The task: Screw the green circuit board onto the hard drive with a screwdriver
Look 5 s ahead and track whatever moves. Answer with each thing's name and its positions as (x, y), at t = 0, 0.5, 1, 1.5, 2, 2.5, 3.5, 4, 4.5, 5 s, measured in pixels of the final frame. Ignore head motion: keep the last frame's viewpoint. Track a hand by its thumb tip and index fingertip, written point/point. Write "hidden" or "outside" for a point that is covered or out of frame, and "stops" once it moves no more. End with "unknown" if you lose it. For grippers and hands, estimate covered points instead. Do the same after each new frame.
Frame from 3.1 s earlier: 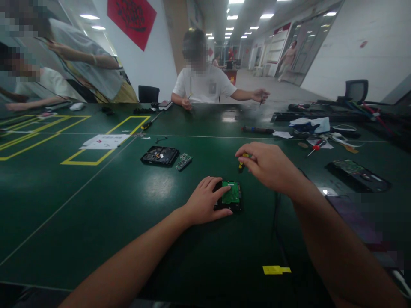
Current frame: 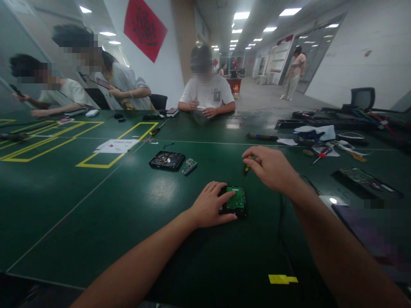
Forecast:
right hand: (247, 159)/(244, 160) (246, 160)/(242, 159) (247, 162)/(243, 158) (245, 161)/(245, 161) (249, 161)/(246, 158) (242, 160)/(242, 161) (242, 159)/(241, 158) (238, 158)/(236, 159) (238, 158)/(238, 160) (242, 158)/(238, 162)

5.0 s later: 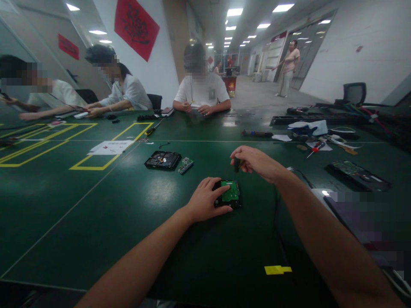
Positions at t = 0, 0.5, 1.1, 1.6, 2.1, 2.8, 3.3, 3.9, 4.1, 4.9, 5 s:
yellow and black screwdriver: (236, 165) (238, 164) (235, 167) (238, 167) (237, 175) (234, 174) hidden hidden hidden (235, 172) (237, 171)
right hand: (236, 155)/(232, 158) (236, 156)/(231, 158) (234, 159)/(229, 163) (240, 156)/(236, 160) (238, 161)/(237, 160) (233, 167)/(234, 167) (230, 165)/(228, 163) (232, 162)/(235, 158) (235, 166)/(236, 159) (235, 162)/(236, 159) (235, 161)/(238, 158)

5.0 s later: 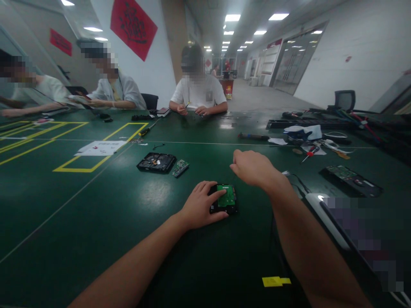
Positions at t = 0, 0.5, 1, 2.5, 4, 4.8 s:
yellow and black screwdriver: (233, 175) (232, 175) (232, 176) (233, 167) stops

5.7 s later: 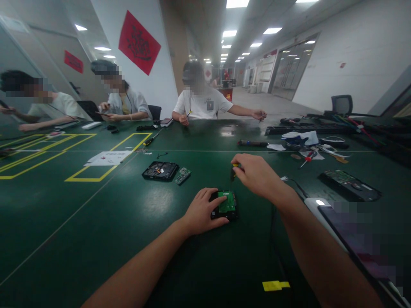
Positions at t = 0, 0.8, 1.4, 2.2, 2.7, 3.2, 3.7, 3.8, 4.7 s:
right hand: (236, 167)/(233, 167) (233, 168)/(230, 168) (228, 167)/(233, 167) (231, 168)/(232, 167) (232, 166)/(228, 166) (232, 168)/(224, 165) (229, 169)/(227, 168) (230, 170)/(224, 168) (229, 166)/(231, 165)

